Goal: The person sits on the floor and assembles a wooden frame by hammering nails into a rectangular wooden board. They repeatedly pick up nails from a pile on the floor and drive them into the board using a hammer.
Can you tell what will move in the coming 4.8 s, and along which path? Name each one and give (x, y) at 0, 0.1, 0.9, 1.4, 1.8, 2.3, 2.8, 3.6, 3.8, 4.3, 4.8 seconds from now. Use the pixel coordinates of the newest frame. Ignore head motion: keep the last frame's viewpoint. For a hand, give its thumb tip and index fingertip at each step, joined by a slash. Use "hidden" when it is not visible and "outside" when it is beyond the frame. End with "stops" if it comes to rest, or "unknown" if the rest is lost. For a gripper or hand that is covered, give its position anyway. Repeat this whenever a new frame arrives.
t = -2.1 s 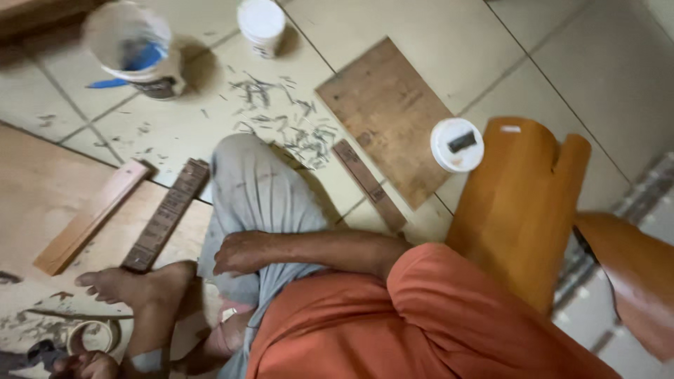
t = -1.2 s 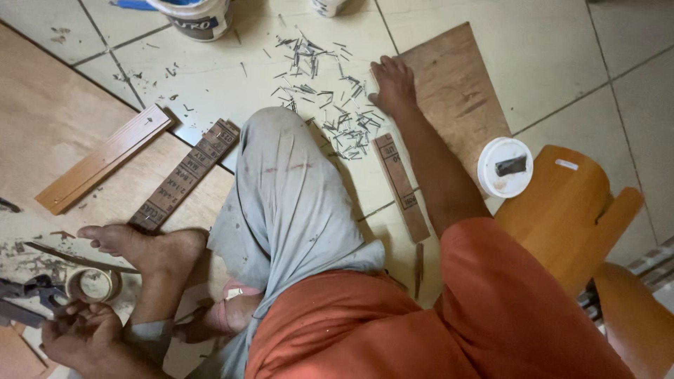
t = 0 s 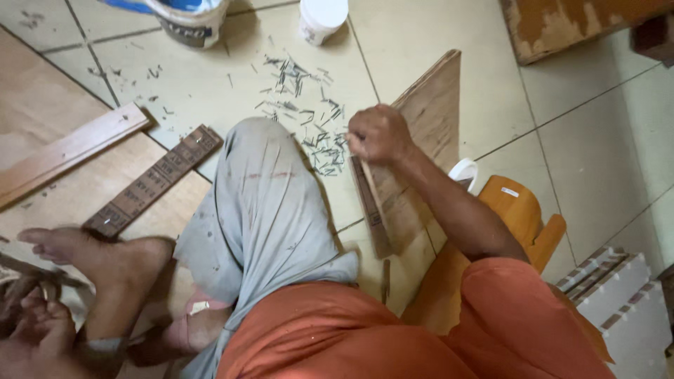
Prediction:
rectangular plywood board: (413, 153) (416, 158) (444, 206) (413, 192) (449, 178) (354, 228) (282, 293) (312, 261) (329, 247) (104, 224) (11, 185)
hammer with wooden handle: (15, 300) (18, 295) (14, 314) stops
left hand: (4, 304)/(7, 295) (12, 294)/(9, 287) (390, 288)/(384, 263) (379, 286)/(378, 258) (340, 363)/(338, 326) outside (160, 349)/(191, 316) (214, 348)/(234, 319) (222, 346)/(234, 313) (55, 309)/(55, 285) outside
right hand: (354, 133)/(359, 136) (349, 154)/(354, 155) (433, 256)/(441, 223) (470, 118)/(458, 116) (527, 86)/(515, 97) (446, 47)/(446, 49) (358, 357)/(357, 325) (439, 349)/(415, 310) (506, 355)/(436, 303) (246, 128)/(234, 109) (190, 68)/(145, 83)

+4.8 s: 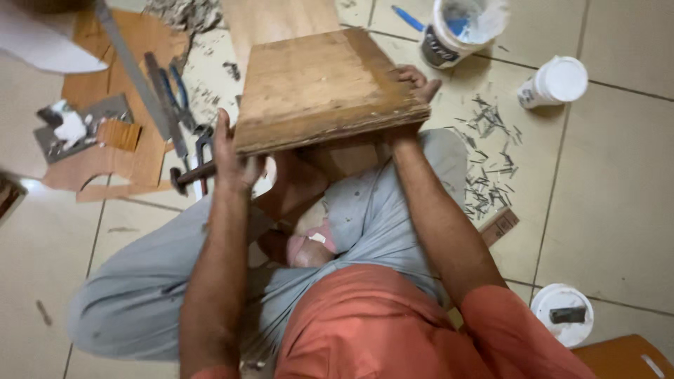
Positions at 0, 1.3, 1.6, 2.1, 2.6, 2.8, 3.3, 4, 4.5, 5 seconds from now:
rectangular plywood board: (321, 89) (326, 76) (327, 76) (328, 67) (325, 48) outside outside outside outside outside
orange-brown wooden strip: hidden hidden hidden hidden hidden (313, 80) (302, 55) (287, 26) (290, 15) hidden
left hand: (226, 119)/(252, 113) (292, 117)/(300, 104) (298, 127)/(301, 105) (297, 117)/(304, 107) (295, 82)/(299, 75) (289, 13)/outside outside outside outside outside
right hand: (444, 77)/(406, 72) (355, 120)/(351, 95) (354, 123)/(348, 98) (346, 117)/(337, 92) (353, 89)/(351, 61) (352, 81)/(349, 53) (343, 52)/(340, 40) (330, 12)/(325, 9) outside outside

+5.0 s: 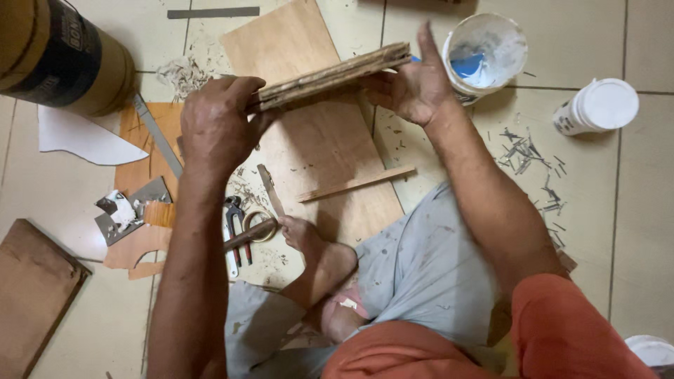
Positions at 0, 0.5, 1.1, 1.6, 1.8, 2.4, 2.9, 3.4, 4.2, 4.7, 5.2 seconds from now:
rectangular plywood board: (332, 79) (314, 116) (337, 128) (332, 132) (334, 133) (336, 132) (323, 124) (314, 146) (314, 150) stops
left hand: (278, 112)/(261, 90) (226, 148)/(244, 149) (295, 176)/(283, 153) (296, 178)/(281, 157) (294, 191)/(278, 183) (302, 202)/(298, 196) (292, 199)/(281, 187) (275, 209)/(269, 215) stops
right hand: (429, 31)/(368, 54) (391, 93)/(369, 90) (384, 129)/(393, 103) (378, 136)/(390, 112) (392, 147)/(410, 134) (407, 167)/(410, 159) (396, 178)/(400, 168) (386, 189)/(395, 181) (384, 192)/(389, 182) (374, 215)/(375, 181) (380, 198)/(378, 181)

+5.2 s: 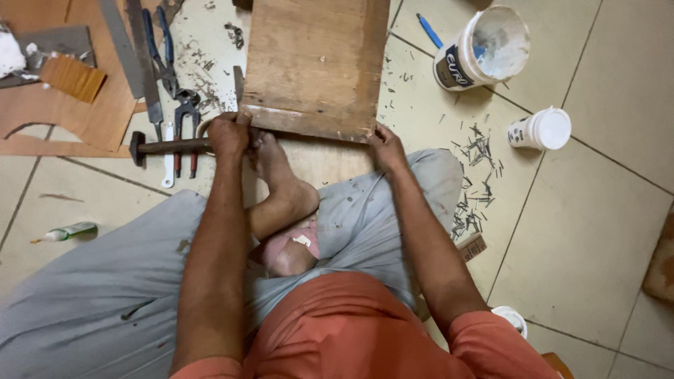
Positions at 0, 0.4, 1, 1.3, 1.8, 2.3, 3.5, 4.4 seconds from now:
left hand: (251, 108)/(242, 113) (250, 109)/(241, 112) (241, 114)/(240, 119) stops
right hand: (365, 132)/(366, 116) (366, 132)/(369, 118) (369, 133)/(367, 124) (365, 136)/(367, 126) (367, 138)/(367, 128) (352, 143)/(367, 130) stops

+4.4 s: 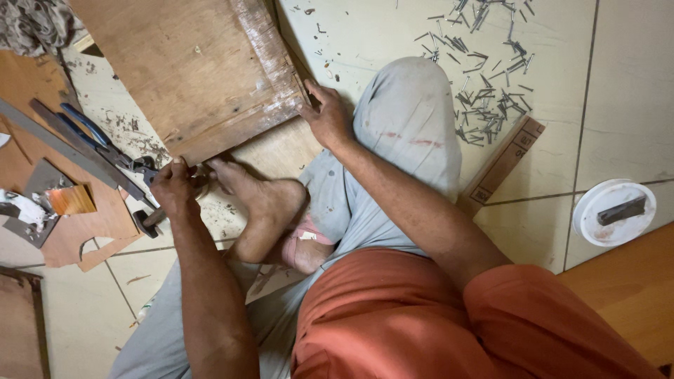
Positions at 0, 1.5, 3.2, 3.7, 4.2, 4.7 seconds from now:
rectangular plywood board: (192, 58) (190, 47) outside outside outside outside
left hand: (179, 159)/(184, 160) (180, 152)/(170, 150) unknown
right hand: (299, 108)/(308, 80) (296, 100)/(307, 60) outside unknown

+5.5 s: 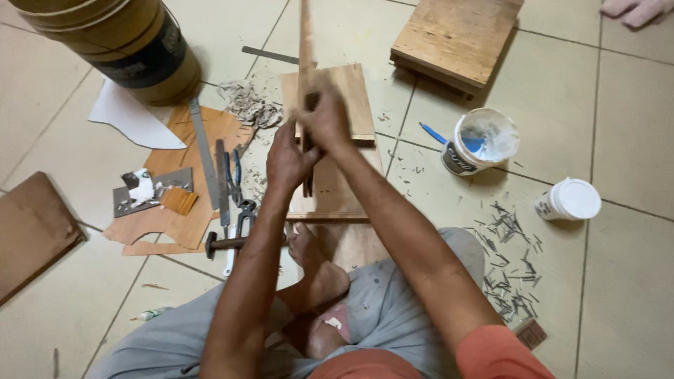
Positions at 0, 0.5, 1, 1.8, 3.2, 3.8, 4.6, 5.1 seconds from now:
rectangular plywood board: (306, 89) (268, 123) (270, 131) (336, 158) (338, 178) stops
left hand: (316, 146)/(292, 127) (276, 155)/(267, 160) (265, 177)/(264, 178) (318, 221)/(313, 214) (294, 219)/(283, 216) (292, 219)/(282, 214) (297, 220)/(290, 218) (296, 220)/(290, 217)
right hand: (288, 114)/(303, 98) (327, 164)/(341, 154) (320, 156)/(320, 165) (374, 197)/(393, 188) (389, 210)/(391, 212) (389, 221)/(388, 220) (393, 219)/(398, 213) (393, 219)/(399, 211)

